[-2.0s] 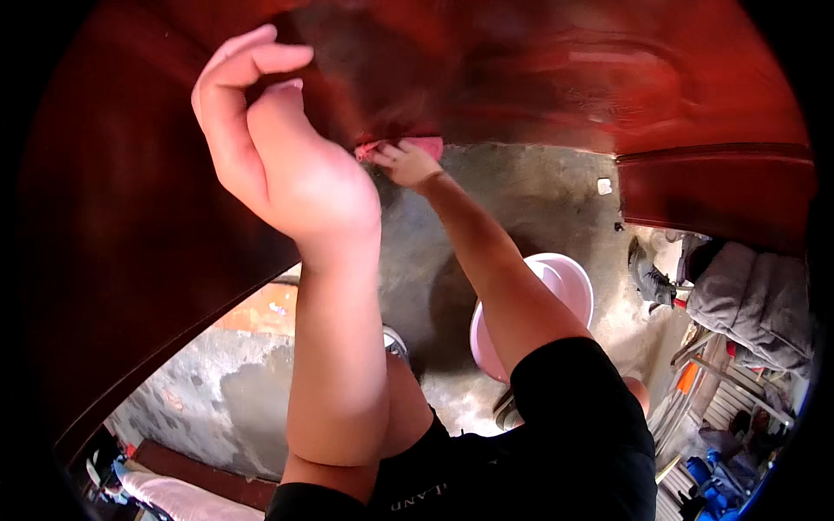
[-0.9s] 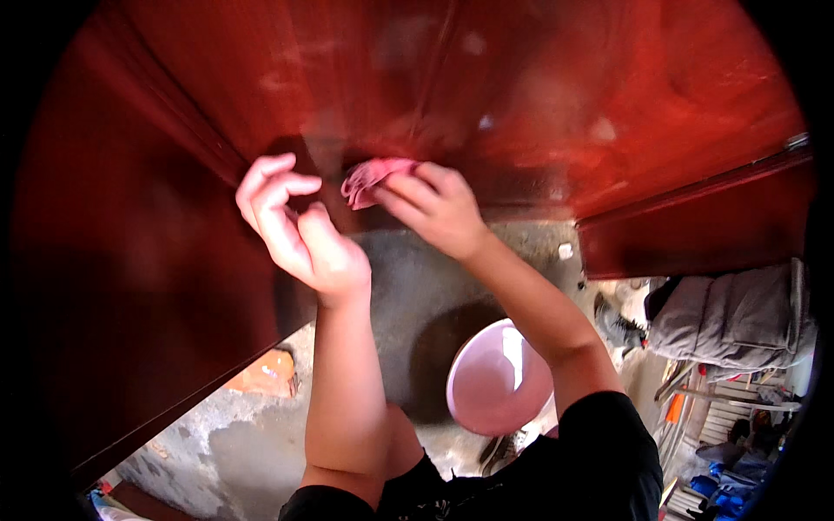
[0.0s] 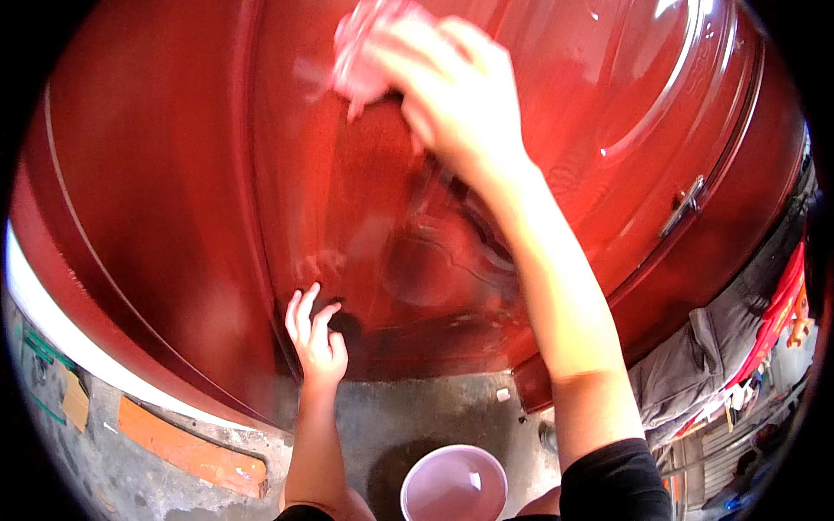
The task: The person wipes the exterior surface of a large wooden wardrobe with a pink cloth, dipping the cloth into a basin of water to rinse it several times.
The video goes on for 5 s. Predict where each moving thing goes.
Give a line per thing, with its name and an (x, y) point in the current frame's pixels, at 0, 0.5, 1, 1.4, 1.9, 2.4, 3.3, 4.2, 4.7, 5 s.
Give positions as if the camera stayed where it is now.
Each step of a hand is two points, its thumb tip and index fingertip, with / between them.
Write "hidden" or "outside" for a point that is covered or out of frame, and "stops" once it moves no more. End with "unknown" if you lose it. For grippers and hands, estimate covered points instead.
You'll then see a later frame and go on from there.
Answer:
pink cloth: (375, 49) (302, 27) (316, 266) (366, 375) (317, 301) (379, 310) (452, 479) (433, 484) (432, 486) (422, 485)
left hand: (329, 332)/(334, 308) (315, 331)/(324, 305) (314, 339)/(320, 315) (312, 339)/(318, 316) (309, 351)/(314, 330) (339, 361)/(353, 340) (458, 490)/(453, 480) (426, 515)/(433, 500) (429, 511)/(437, 497) (426, 510)/(428, 497)
right hand: (407, 91)/(379, 56) (337, 51)/(315, 41) (308, 292)/(296, 279) (348, 388)/(329, 379) (332, 330)/(319, 313) (378, 327)/(373, 313) (465, 463)/(466, 459) (438, 480)/(446, 469) (432, 472)/(437, 466) (421, 485)/(427, 480)

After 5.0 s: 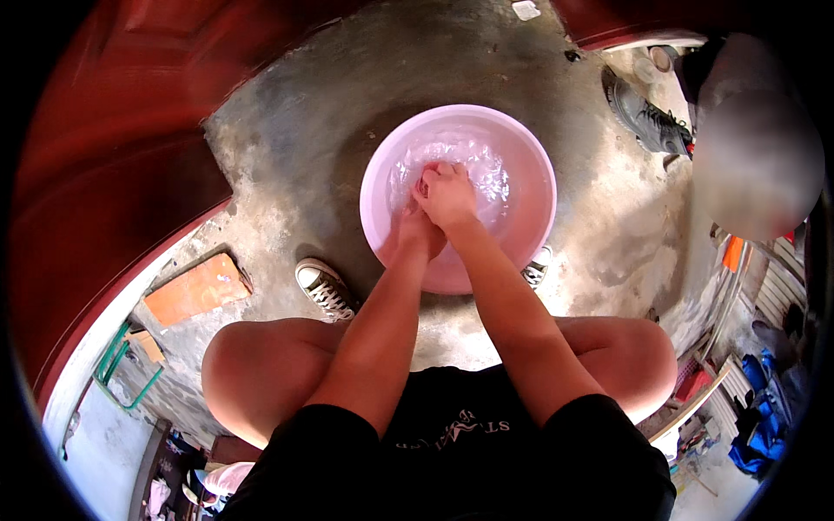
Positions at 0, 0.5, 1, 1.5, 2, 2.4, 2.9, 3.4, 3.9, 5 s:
pink cloth: (427, 182) (435, 170) (434, 163) (431, 169) (450, 191) (460, 198) (459, 214) (454, 230) (468, 214) (465, 216)
left hand: (443, 222)/(445, 197) (444, 227)/(446, 198) (447, 224)/(449, 196) (447, 225)/(451, 199) (462, 219)/(459, 204) (450, 184)/(480, 187) (459, 187)/(475, 196) (467, 192)/(469, 211) (472, 243)/(461, 226) (465, 246)/(456, 233)
right hand: (420, 186)/(430, 174) (428, 177)/(433, 163) (427, 157)/(437, 144) (425, 158)/(436, 142) (455, 178)/(463, 166) (469, 229)/(473, 199) (475, 222)/(467, 194) (494, 206)/(472, 167) (490, 217)/(488, 196) (493, 222)/(486, 206)

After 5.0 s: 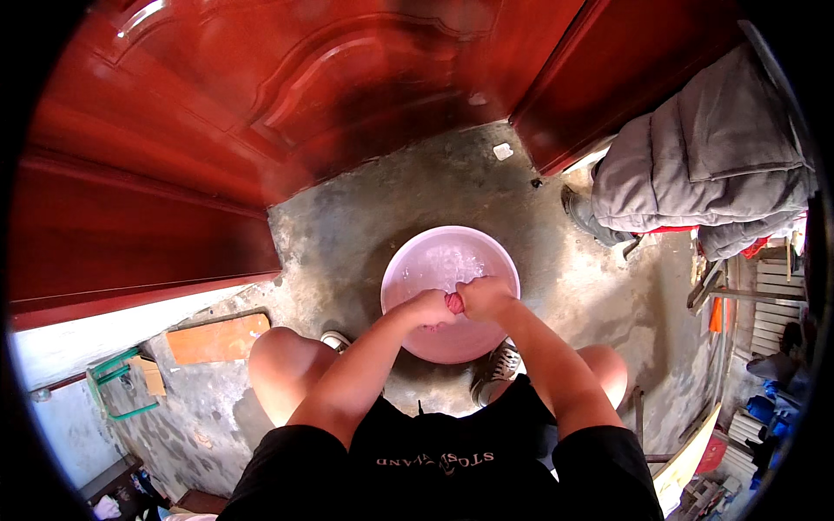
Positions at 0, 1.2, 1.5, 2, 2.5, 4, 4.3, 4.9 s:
pink cloth: (453, 302) (460, 299) (457, 302) (453, 263) (455, 198) (469, 203) (486, 192) (472, 201)
left hand: (453, 323)/(447, 315) (448, 309)/(445, 294) (443, 306)/(443, 294) (444, 274)/(440, 257) (449, 225)/(456, 197) (463, 210)/(463, 185) (423, 185)/(440, 164) (492, 245)/(491, 194)
right hand: (473, 305)/(469, 296) (477, 310)/(478, 303) (475, 319)/(473, 309) (475, 263)/(469, 243) (485, 193)/(509, 156) (509, 198)/(497, 191) (569, 181)/(547, 172) (475, 218)/(476, 199)

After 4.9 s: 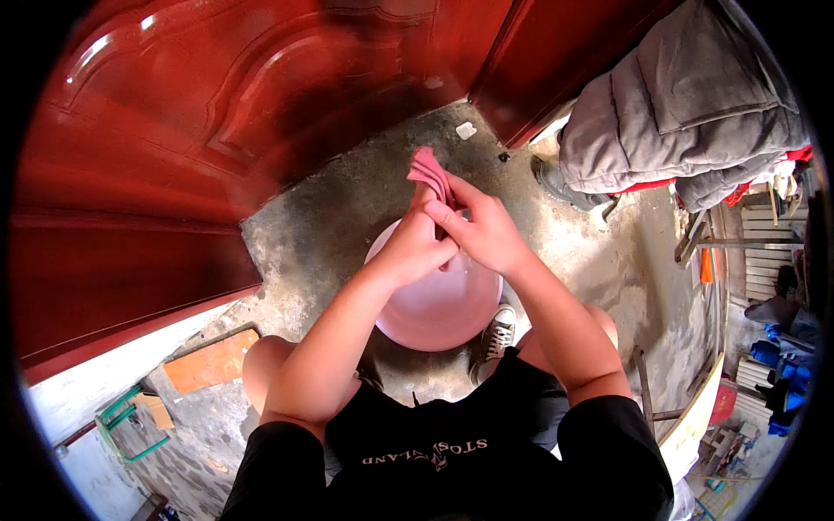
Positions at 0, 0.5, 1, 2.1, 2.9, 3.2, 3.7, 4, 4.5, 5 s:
pink cloth: (431, 185) (437, 203) (405, 179) (339, 163) (304, 110) (83, 97) (199, 131) (94, 110) (130, 75) (205, 63)
left hand: (458, 226)/(450, 175) (408, 190)/(421, 180) (413, 177)/(419, 173) (297, 145)/(332, 119) (225, 155)/(262, 136) (169, 186)/(188, 167) (173, 182)/(184, 174) (160, 194)/(164, 186) (159, 199)/(162, 191) (169, 194)/(173, 189)
right hand: (436, 201)/(436, 182) (476, 172)/(464, 162) (424, 232)/(428, 185) (425, 205)/(422, 179) (306, 111)/(298, 62) (109, 87)/(66, 112) (203, 150)/(177, 155) (108, 108)/(79, 108) (149, 87)/(117, 77) (211, 78)/(187, 57)

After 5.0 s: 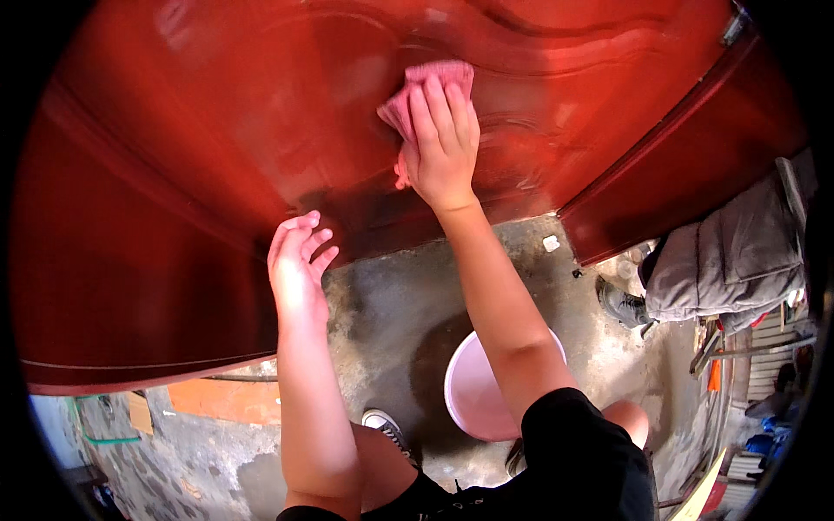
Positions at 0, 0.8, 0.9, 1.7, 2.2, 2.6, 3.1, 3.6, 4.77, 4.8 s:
pink cloth: (422, 104) (545, 80) (536, 115) (542, 143) (558, 141) (577, 124) (533, 66) (289, 81) (396, 230) (407, 233)
left hand: (303, 225)/(308, 222) (349, 223)/(355, 224) (358, 221)/(364, 222) (379, 219)/(384, 221) (385, 225)/(391, 226) (391, 219)/(398, 220) (348, 215)/(355, 214) (305, 218)/(309, 213) (339, 185)/(379, 184) (355, 188)/(389, 184)
right hand: (414, 123)/(414, 85) (534, 90)/(568, 60) (533, 117)/(564, 90) (603, 126)/(621, 125) (612, 116)/(635, 116) (617, 105)/(646, 94) (522, 86)/(552, 41) (301, 134)/(261, 102) (408, 230)/(392, 189) (413, 230)/(401, 189)

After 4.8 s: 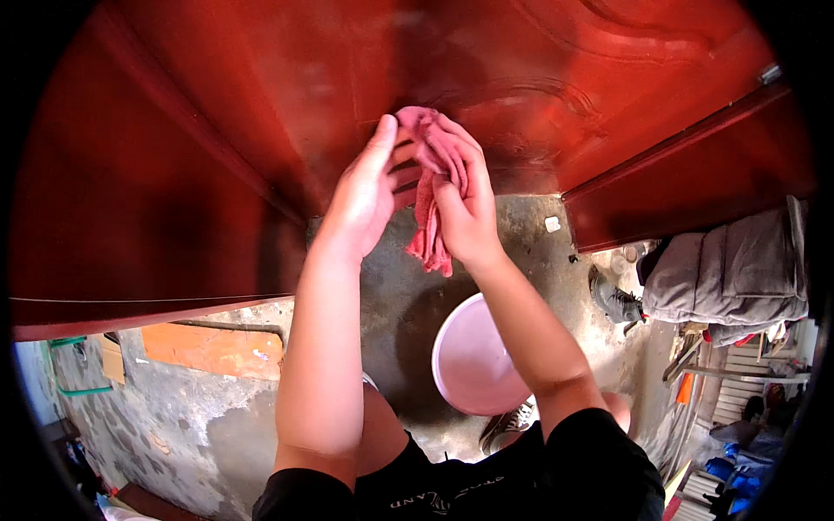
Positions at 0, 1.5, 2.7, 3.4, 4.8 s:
pink cloth: (433, 180) (402, 43) (341, 201) (409, 99) (388, 144)
left hand: (386, 122)/(419, 128) (318, 137)/(348, 141) (312, 218)/(302, 235) (294, 155)/(301, 159) (318, 144)/(328, 148)
right hand: (438, 178)/(434, 132) (441, 87)/(434, 35) (336, 219)/(322, 212) (415, 125)/(403, 99) (397, 160)/(397, 137)

